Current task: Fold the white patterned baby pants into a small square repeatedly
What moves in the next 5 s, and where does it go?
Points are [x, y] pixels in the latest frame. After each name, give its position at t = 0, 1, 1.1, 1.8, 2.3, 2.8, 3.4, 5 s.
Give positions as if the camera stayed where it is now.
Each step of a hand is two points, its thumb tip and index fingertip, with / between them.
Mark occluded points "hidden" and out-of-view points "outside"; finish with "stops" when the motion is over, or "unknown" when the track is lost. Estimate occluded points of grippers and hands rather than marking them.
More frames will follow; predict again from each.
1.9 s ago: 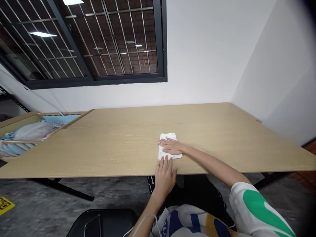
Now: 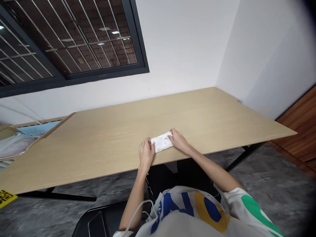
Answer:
white patterned baby pants: [161, 142] [162, 132] [161, 132] [163, 133] [160, 130] [159, 136] [158, 133] [246, 181]
left hand: [154, 143]/[152, 139] [167, 140]/[164, 129] [166, 140]/[162, 130] [163, 142]/[159, 133] [154, 134]/[155, 132] [156, 141]/[154, 136] [165, 145]/[160, 140] [241, 179]/[237, 167]
right hand: [169, 135]/[169, 131] [158, 135]/[158, 128] [159, 135]/[159, 128] [167, 138]/[164, 128] [166, 127]/[164, 123] [157, 127]/[158, 121] [152, 140]/[148, 139] [251, 161]/[259, 162]

